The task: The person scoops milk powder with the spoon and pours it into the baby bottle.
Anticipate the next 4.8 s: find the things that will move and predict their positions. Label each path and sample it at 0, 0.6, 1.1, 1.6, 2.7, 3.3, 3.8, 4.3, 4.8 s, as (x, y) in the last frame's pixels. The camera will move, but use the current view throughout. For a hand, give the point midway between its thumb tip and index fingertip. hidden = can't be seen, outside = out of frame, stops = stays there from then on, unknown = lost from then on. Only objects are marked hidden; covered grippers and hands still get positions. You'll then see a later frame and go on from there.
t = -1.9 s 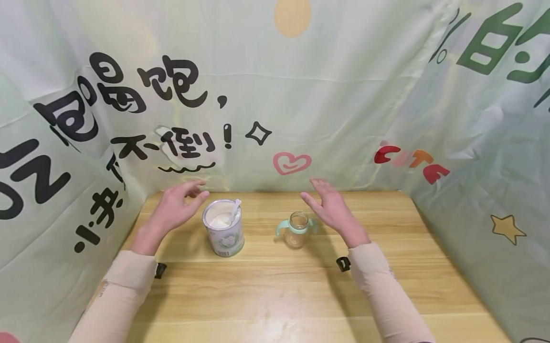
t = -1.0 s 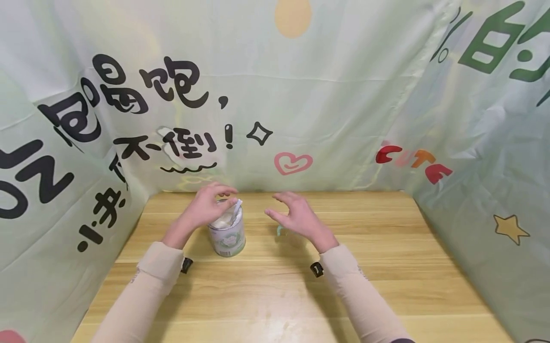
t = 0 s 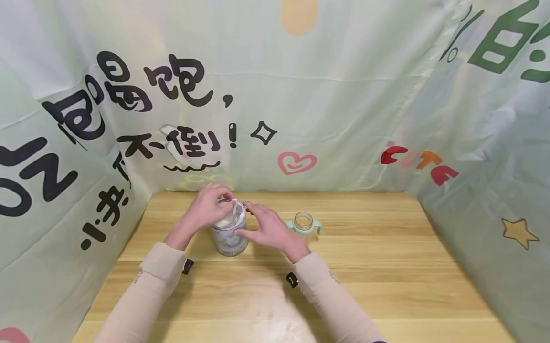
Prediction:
white plastic measuring spoon: (236, 211) (227, 209) (222, 208) (225, 211) (221, 213) (221, 214) (217, 210) stops
left hand: (238, 204) (227, 200) (218, 196) (225, 203) (223, 207) (223, 207) (216, 201) (210, 197) (212, 199)

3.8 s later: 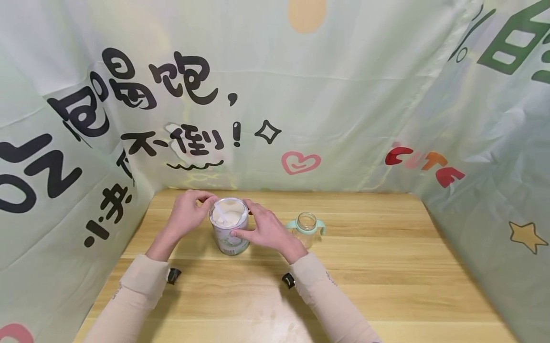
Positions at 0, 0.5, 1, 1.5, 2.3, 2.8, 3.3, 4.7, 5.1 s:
white plastic measuring spoon: (220, 210) (220, 207) (221, 206) (222, 206) (222, 208) (220, 208) (218, 203) (241, 193) (252, 192)
left hand: (220, 200) (213, 196) (216, 198) (215, 198) (213, 198) (208, 198) (204, 196) (227, 185) (238, 184)

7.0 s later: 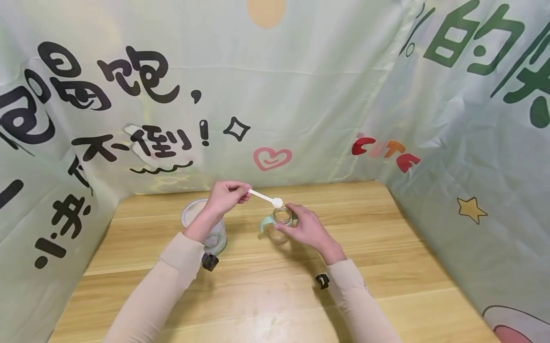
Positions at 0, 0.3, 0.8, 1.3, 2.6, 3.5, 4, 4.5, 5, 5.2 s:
white plastic measuring spoon: (266, 197) (267, 199) (269, 203) (270, 204) (270, 208) (269, 208) (265, 202) (247, 195) (230, 194) (220, 194)
left hand: (253, 187) (256, 190) (258, 196) (259, 199) (259, 206) (258, 200) (252, 194) (235, 188) (214, 188) (205, 188)
right hand: (284, 218) (284, 217) (284, 216) (285, 217) (284, 218) (284, 218) (282, 217) (275, 212) (259, 209) (252, 209)

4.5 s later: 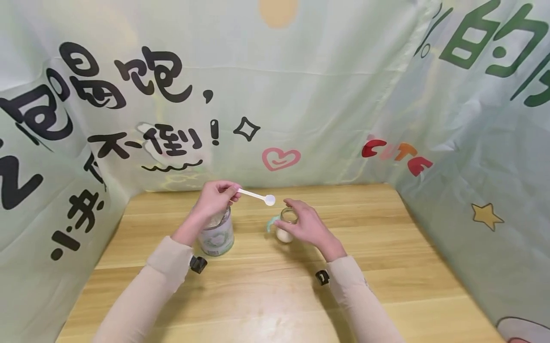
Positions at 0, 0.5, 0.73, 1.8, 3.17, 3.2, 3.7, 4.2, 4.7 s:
white plastic measuring spoon: (256, 195) (238, 194) (229, 193) (201, 203) (202, 215) (202, 215) (199, 218) stops
left hand: (243, 188) (223, 187) (214, 187) (186, 196) (197, 211) stops
right hand: (283, 213) (267, 209) (260, 209) (231, 215) (224, 217) stops

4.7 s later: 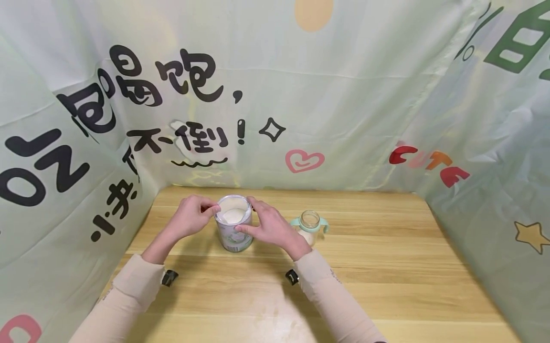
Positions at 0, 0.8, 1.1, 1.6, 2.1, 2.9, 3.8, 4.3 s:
white plastic measuring spoon: (222, 216) (223, 217) (222, 212) (220, 209) (221, 207) (221, 203) (234, 195) (249, 194)
left hand: (223, 209) (224, 212) (222, 206) (216, 199) (211, 196) (207, 195) (219, 188) (235, 186)
right hand: (245, 213) (245, 213) (245, 212) (244, 213) (245, 213) (244, 213) (262, 208) (279, 207)

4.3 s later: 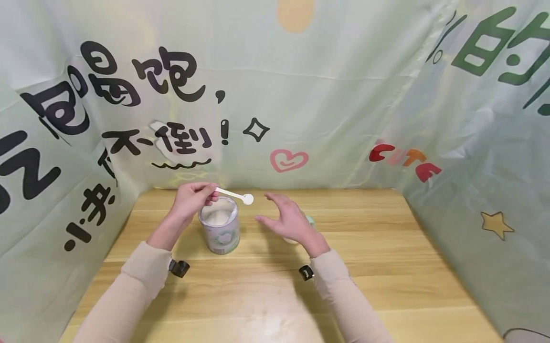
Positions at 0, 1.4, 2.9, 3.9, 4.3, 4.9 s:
white plastic measuring spoon: (234, 194) (274, 196) (285, 206) stops
left hand: (220, 187) (264, 186) (275, 200) (278, 207) stops
right hand: (265, 206) (295, 213) (298, 220) stops

